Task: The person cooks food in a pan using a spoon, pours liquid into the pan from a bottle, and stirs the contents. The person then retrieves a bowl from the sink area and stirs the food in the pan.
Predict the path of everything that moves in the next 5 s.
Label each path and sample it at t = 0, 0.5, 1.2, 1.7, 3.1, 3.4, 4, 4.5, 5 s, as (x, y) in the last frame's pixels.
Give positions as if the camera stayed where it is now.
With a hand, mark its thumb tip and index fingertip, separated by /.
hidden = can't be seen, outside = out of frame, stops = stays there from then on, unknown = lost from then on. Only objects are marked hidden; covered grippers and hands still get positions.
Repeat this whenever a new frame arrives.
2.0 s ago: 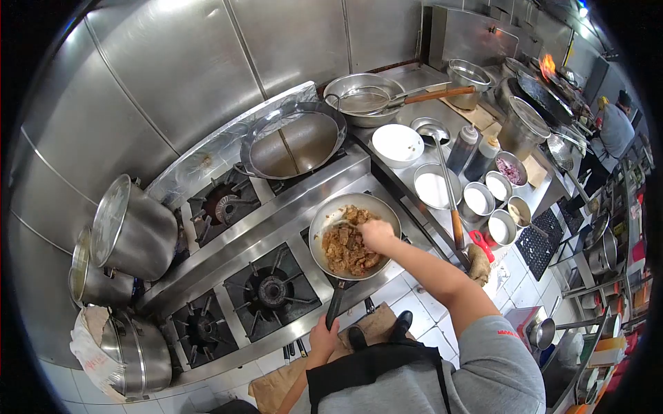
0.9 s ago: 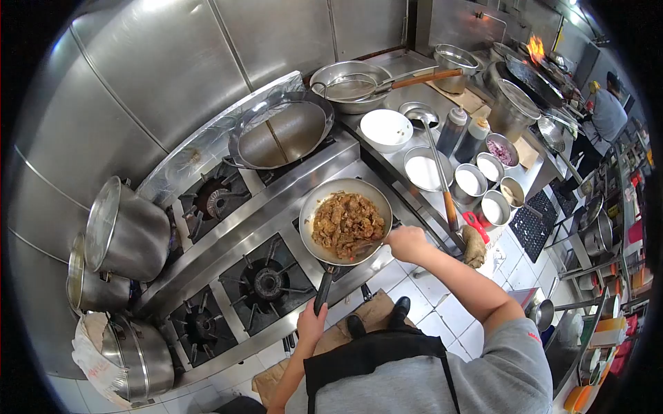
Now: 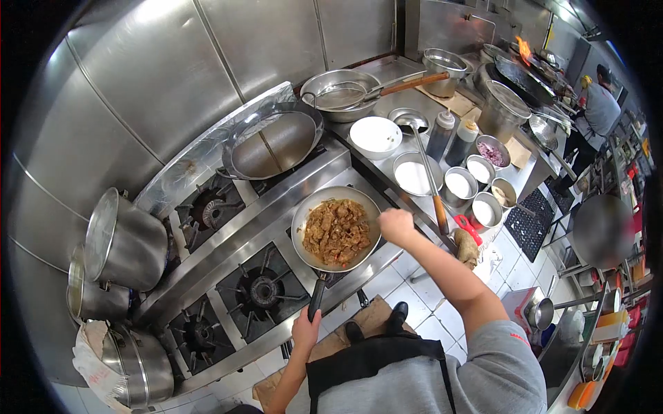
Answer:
dark sauce squeeze bottle with white cap: (440, 136) (440, 136) (440, 136) (440, 136) (408, 225) (398, 251) (395, 250) (391, 257) (425, 243)
left hand: (319, 311)/(311, 307) (321, 312)/(312, 307) (321, 312)/(312, 308) (269, 342)/(270, 340) (317, 373)/(320, 374) (315, 380)/(316, 380) (315, 377)/(317, 378) stops
right hand: (386, 225)/(386, 224) (375, 219)/(376, 219) (379, 242)/(380, 235) (460, 162)/(460, 155) (395, 218)/(384, 208) (374, 255)/(369, 241) (367, 255)/(367, 248) (364, 263)/(365, 250) (395, 245)/(398, 236)

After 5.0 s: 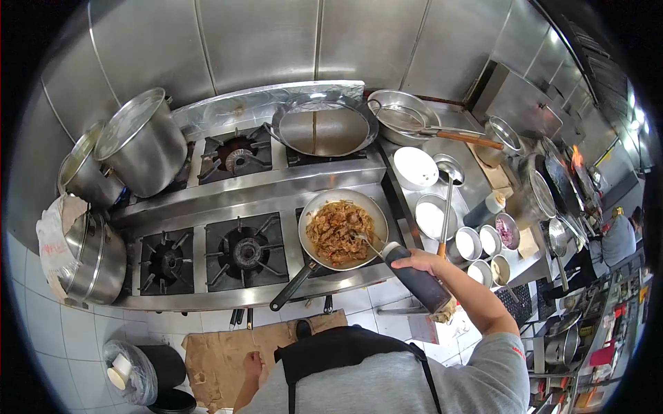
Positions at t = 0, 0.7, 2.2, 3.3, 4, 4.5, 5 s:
metal spoon: (369, 243) (369, 243) (369, 243) (367, 243) (322, 213) (364, 247) (362, 233)
dark sauce squeeze bottle with white cap: (417, 277) (409, 284) (476, 196) stops
left hand: (257, 351)/(259, 353) (254, 354)/(255, 356) (276, 363)/(277, 364) (263, 326)/(268, 327) (292, 294)/(286, 292) stops
right hand: (393, 266)/(396, 261) (384, 279)/(386, 269) (471, 188)/(492, 185) (380, 268)/(384, 255) (333, 223)/(334, 224) (377, 257)/(372, 252) (374, 240)/(367, 236)

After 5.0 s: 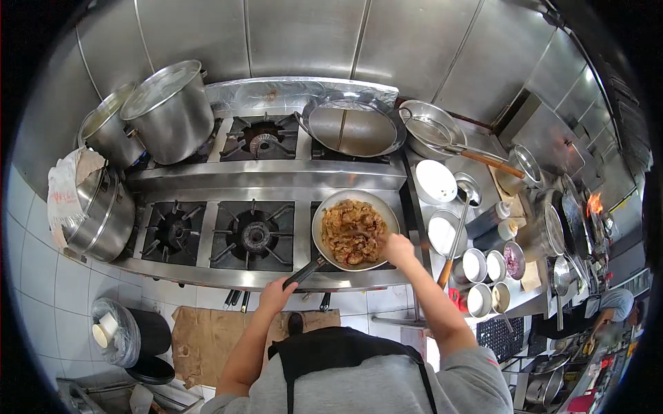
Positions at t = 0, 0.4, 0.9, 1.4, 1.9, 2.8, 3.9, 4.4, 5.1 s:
metal spoon: (373, 237) (362, 255) (370, 248) (348, 239) (380, 227) (395, 247) (370, 261) (357, 248) (346, 219)
right hand: (384, 245)/(378, 240) (376, 258)/(371, 255) (380, 253)/(379, 251) (367, 249)/(360, 244) (391, 237)/(389, 235) (410, 248)/(406, 247) (383, 263)/(381, 263) (365, 259)/(362, 256) (358, 228)/(354, 227)

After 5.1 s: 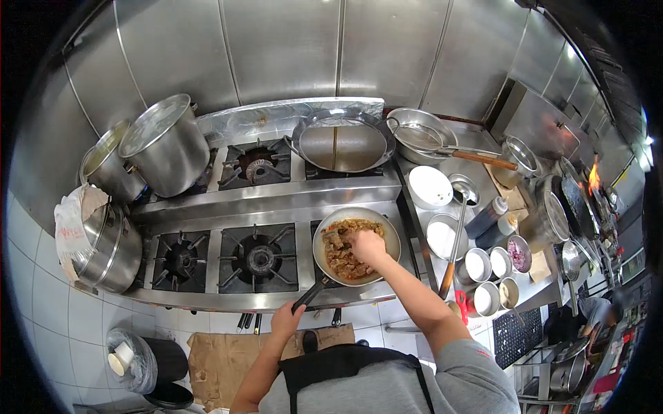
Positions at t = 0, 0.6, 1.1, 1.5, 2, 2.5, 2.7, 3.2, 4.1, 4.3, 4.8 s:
metal spoon: (344, 235) (352, 243) (347, 253) (342, 263) (346, 252) (342, 257) (359, 241) (388, 238) (377, 256) (379, 250) (375, 262)
left hand: (304, 307)/(296, 305) (304, 307)/(295, 304) (305, 307)/(297, 307) (306, 307)/(298, 307) (306, 307)/(297, 305) (306, 306)/(297, 305) (304, 306)/(296, 304) (300, 301)/(291, 297) (299, 292)/(290, 286) (301, 294)/(292, 289) (299, 297)/(291, 292)
right hand: (355, 243)/(352, 242) (362, 239)/(359, 237) (360, 266)/(358, 263) (354, 277)/(351, 274) (357, 262)/(355, 260) (354, 269)/(353, 266) (372, 251)/(369, 248) (399, 244)/(397, 242) (385, 260)/(383, 259) (386, 253)/(384, 252) (385, 267)/(381, 265)

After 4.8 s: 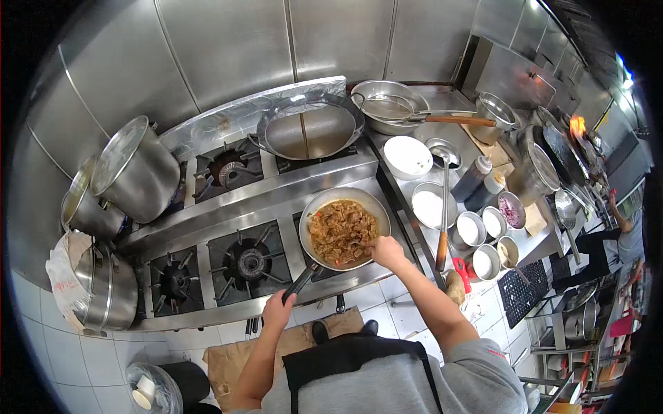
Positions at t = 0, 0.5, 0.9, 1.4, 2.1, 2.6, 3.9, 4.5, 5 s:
metal spoon: (364, 245) (342, 241) (348, 260) (323, 237) (348, 248) (364, 233) (365, 242) (365, 242) (365, 236)
left hand: (294, 296)/(285, 292) (289, 297)/(281, 293) (270, 299)/(267, 294) (259, 296)/(258, 289) (257, 297)/(258, 291) (257, 298)/(258, 293) (283, 290)/(284, 283) (333, 261)/(334, 253) (278, 301)/(276, 296)
right hand: (374, 249)/(370, 247) (358, 247)/(354, 246) (358, 266)/(355, 267) (329, 247)/(327, 243) (355, 253)/(354, 251) (376, 237)/(375, 236) (399, 273)/(407, 258) (366, 260)/(364, 260) (335, 257)/(335, 255)

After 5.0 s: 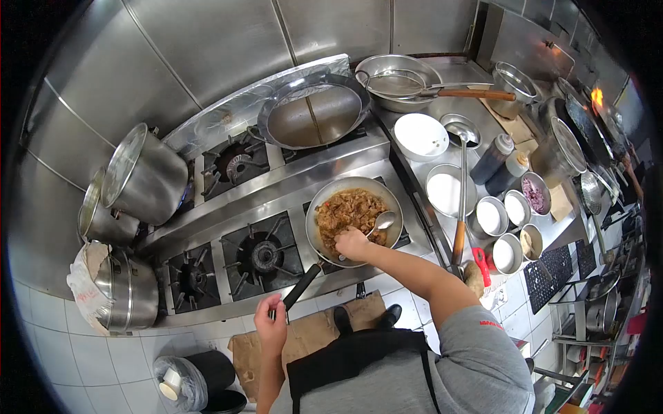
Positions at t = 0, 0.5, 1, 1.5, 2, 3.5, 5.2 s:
metal spoon: (376, 227) (401, 230) (406, 292) (483, 407) outside outside (486, 389)
white bowl: (421, 137) (421, 137) (421, 137) (421, 137) (421, 137) hidden (401, 134)
left hand: (281, 303)/(280, 298) (321, 298)/(324, 293) (407, 321)/(415, 314) outside outside outside (401, 158)/(400, 151)
right hand: (345, 250)/(345, 247) (411, 231)/(414, 226) (423, 326)/(421, 332) outside outside outside (466, 408)/(457, 407)

